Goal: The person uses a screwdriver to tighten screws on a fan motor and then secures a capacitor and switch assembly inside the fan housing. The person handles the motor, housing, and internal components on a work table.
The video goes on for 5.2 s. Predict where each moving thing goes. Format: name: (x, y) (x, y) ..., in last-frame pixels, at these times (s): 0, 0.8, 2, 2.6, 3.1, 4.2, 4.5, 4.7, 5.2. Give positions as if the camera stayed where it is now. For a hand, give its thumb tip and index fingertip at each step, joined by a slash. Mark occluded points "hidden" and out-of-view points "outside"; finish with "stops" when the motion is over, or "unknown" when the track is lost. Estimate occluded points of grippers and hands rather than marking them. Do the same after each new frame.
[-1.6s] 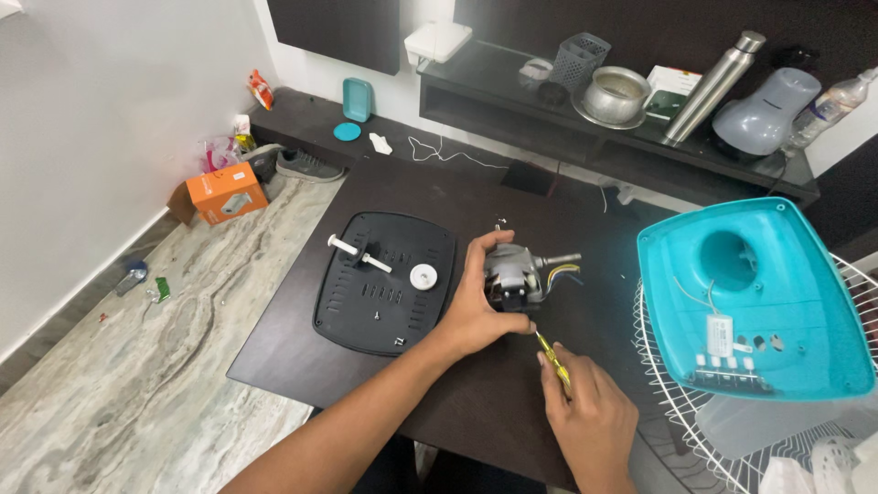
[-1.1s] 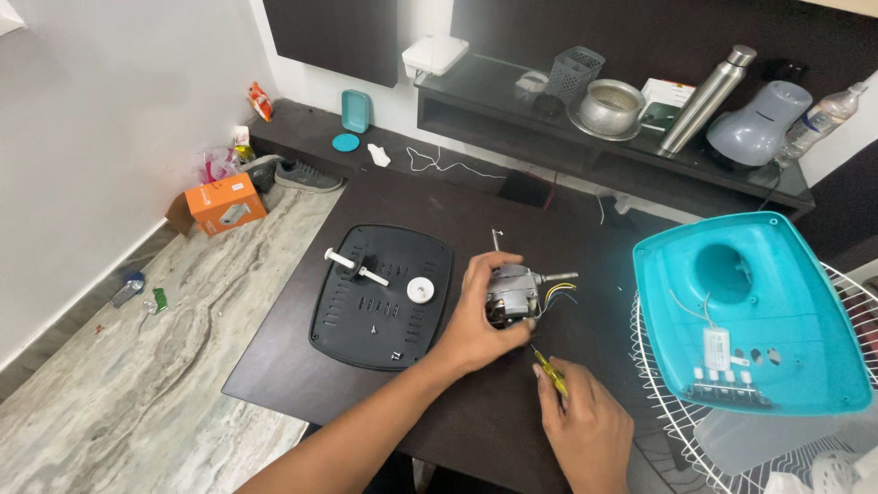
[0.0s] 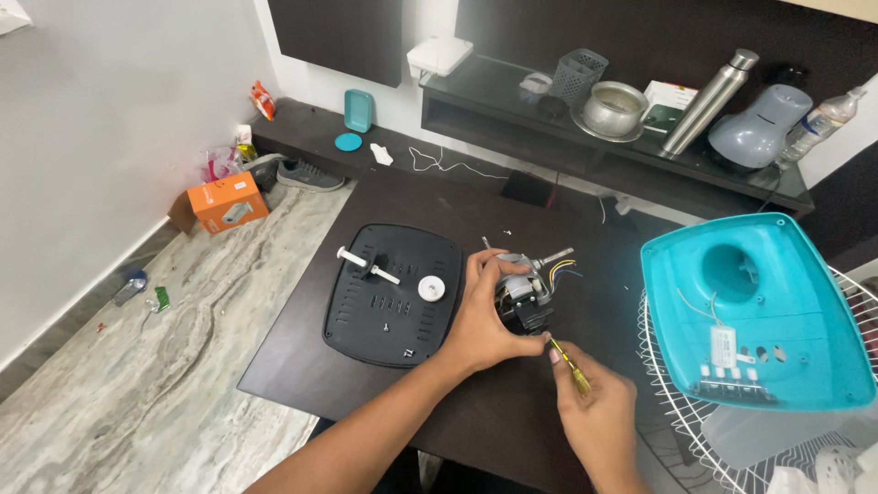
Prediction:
silver fan motor: (523, 292) (519, 285) (532, 302) (537, 303) (541, 307) (541, 303) (542, 303) (542, 303) (536, 298)
yellow screwdriver: (568, 362) (562, 342) (592, 354) (590, 355) (600, 372) (593, 359) (573, 347) (573, 347) (594, 339)
left hand: (545, 340)/(524, 268) (541, 326)/(511, 264) (550, 357)/(538, 259) (556, 363)/(543, 264) (560, 363)/(548, 267) (559, 359)/(547, 264) (558, 365)/(553, 270) (556, 360)/(554, 274) (550, 352)/(539, 264)
right hand: (556, 354)/(559, 343) (566, 352)/(557, 348) (588, 360)/(593, 338) (584, 364)/(589, 341) (587, 368)/(595, 362) (584, 365)/(595, 354) (570, 363)/(579, 337) (571, 354)/(575, 335) (596, 345)/(595, 328)

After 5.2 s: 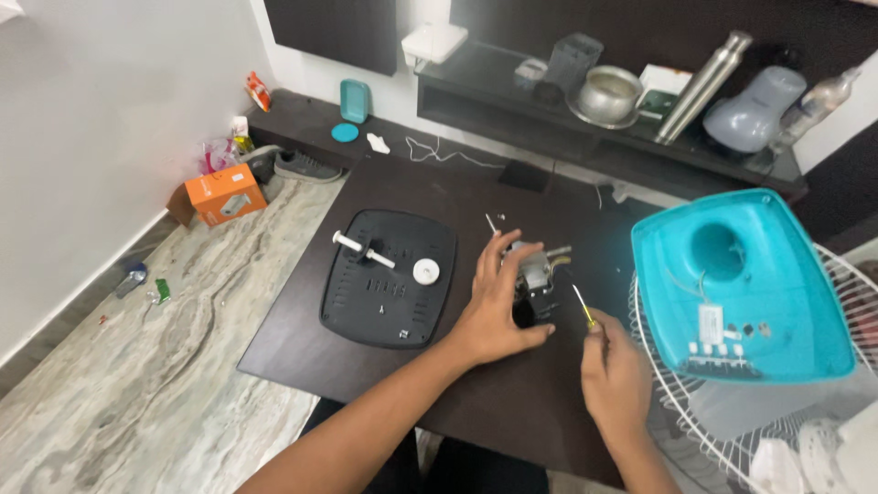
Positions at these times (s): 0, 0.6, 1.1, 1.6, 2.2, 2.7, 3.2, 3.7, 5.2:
white pin with black knob: (364, 251) (364, 251) (364, 251) (365, 250) (366, 252) (364, 258) (368, 261) (371, 272) (374, 265)
left hand: (548, 334)/(537, 246) (551, 339)/(540, 251) (449, 286)/(446, 260) (349, 268)/(346, 224) (349, 260)/(354, 246) (358, 267)/(348, 258) (361, 273)/(354, 264) (363, 285)/(352, 273) (480, 318)/(480, 297)
right hand: (593, 326)/(592, 311) (563, 339)/(577, 315) (561, 338)/(572, 308) (540, 346)/(541, 305) (542, 346)/(543, 307) (543, 347)/(544, 308) (545, 347)/(546, 309) (541, 346)/(546, 306) (692, 326)/(714, 304)

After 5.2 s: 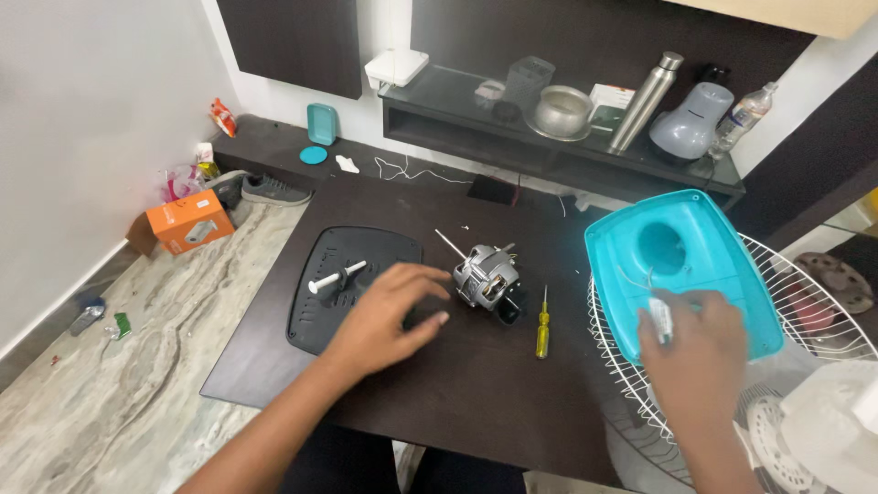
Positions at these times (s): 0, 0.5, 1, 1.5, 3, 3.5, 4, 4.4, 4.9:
silver fan motor: (488, 280) (488, 280) (489, 274) (452, 257) (433, 245) stops
teal fan housing: (682, 277) (682, 277) (682, 277) (682, 277) (706, 272) (690, 232) (570, 242) (547, 267) (556, 269)
white capacitor with wires: (661, 318) (661, 318) (661, 318) (661, 318) (683, 308) (654, 277) (540, 277) (520, 297) (530, 305)
left hand: (441, 320)/(440, 299) (461, 367)/(467, 348) (399, 348)/(402, 328) (335, 323)/(330, 280) (332, 322)/(331, 289) (335, 324)/(332, 292) (489, 338)/(457, 267) (502, 334)/(492, 289) (504, 338)/(488, 296)
right hand: (641, 316)/(659, 294) (643, 327)/(653, 311) (505, 302)/(519, 272) (468, 292)/(484, 259) (785, 313)/(781, 320) (758, 289)/(756, 291) (622, 299)/(613, 295) (594, 310)/(630, 287) (516, 317)/(540, 278)

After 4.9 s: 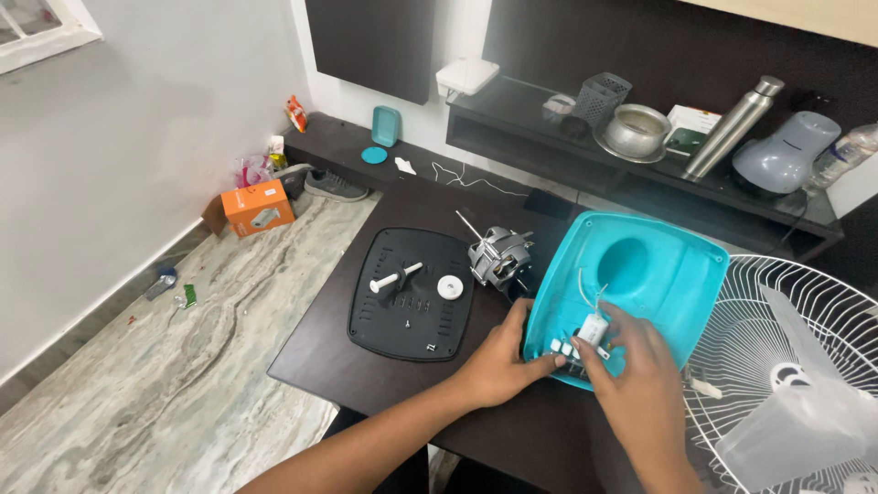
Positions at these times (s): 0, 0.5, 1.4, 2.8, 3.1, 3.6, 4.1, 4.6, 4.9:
white capacitor with wires: (593, 331) (627, 324) (617, 319) (604, 317) (590, 317) (372, 289) (374, 294) (398, 308) (547, 323)
left hand: (561, 361)/(547, 316) (546, 339)/(535, 323) (601, 344)/(623, 306) (594, 335)/(613, 305) (589, 341)/(591, 299) (381, 312)/(365, 268) (383, 318)/(371, 275) (398, 333)/(398, 289) (535, 342)/(554, 304)
right hand: (578, 342)/(607, 305) (621, 333)/(643, 304) (620, 330)/(639, 308) (673, 343)/(681, 319) (594, 366)/(605, 351) (452, 360)/(444, 342) (414, 332)/(413, 326) (539, 334)/(535, 318) (674, 336)/(681, 329)

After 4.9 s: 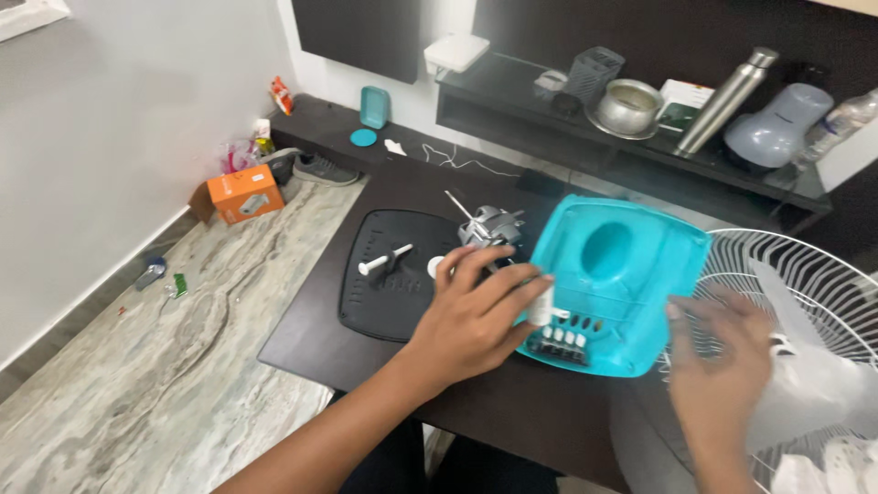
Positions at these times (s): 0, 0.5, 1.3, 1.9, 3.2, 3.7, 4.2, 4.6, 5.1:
teal fan housing: (612, 284) (612, 284) (612, 284) (612, 284) (614, 282) (636, 271) (650, 244) (625, 235) (608, 225)
white capacitor with wires: (540, 302) (615, 299) (613, 297) (623, 293) (444, 294) (413, 296) (422, 295) stops
left hand: (529, 321)/(547, 283) (598, 313)/(620, 279) (598, 309)/(615, 285) (602, 310)/(623, 292) (453, 316)/(448, 283) (421, 312)/(421, 281) (465, 298)/(454, 259) (536, 296)/(541, 280) (529, 284)/(537, 262)
right hand: (667, 311)/(674, 304) (651, 319)/(657, 306) (628, 313)/(634, 299) (626, 306)/(634, 295) (669, 315)/(686, 312) (694, 308)/(709, 311) (702, 291)/(714, 295) (683, 282)/(689, 276) (609, 350)/(629, 341)

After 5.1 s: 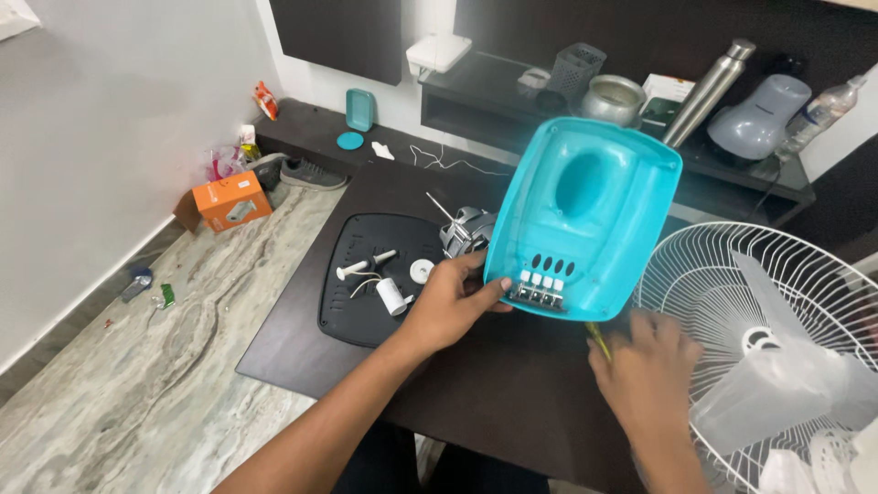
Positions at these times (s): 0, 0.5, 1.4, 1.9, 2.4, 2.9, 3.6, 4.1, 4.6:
yellow screwdriver: (598, 339) (694, 287) (588, 306) (619, 300) (662, 309) (703, 311) (695, 319) stops
teal fan housing: (583, 220) (608, 268) (604, 291) stops
white capacitor with wires: (392, 296) (392, 296) (392, 296) (393, 305) (439, 309) (503, 315) (607, 296) stops
left hand: (508, 282)/(516, 259) (525, 320)/(534, 293) (417, 322)/(415, 288) (403, 318)/(401, 282) (447, 322)/(460, 291) (497, 329)/(515, 304) (582, 312)/(615, 305) (588, 324)/(609, 308) (583, 322)/(612, 308)
right hand: (592, 347)/(612, 337) (682, 310)/(686, 308) (590, 321)/(606, 296) (616, 318)/(601, 299) (647, 329)/(637, 303) (679, 330)/(672, 306) (655, 328)/(663, 309) stops

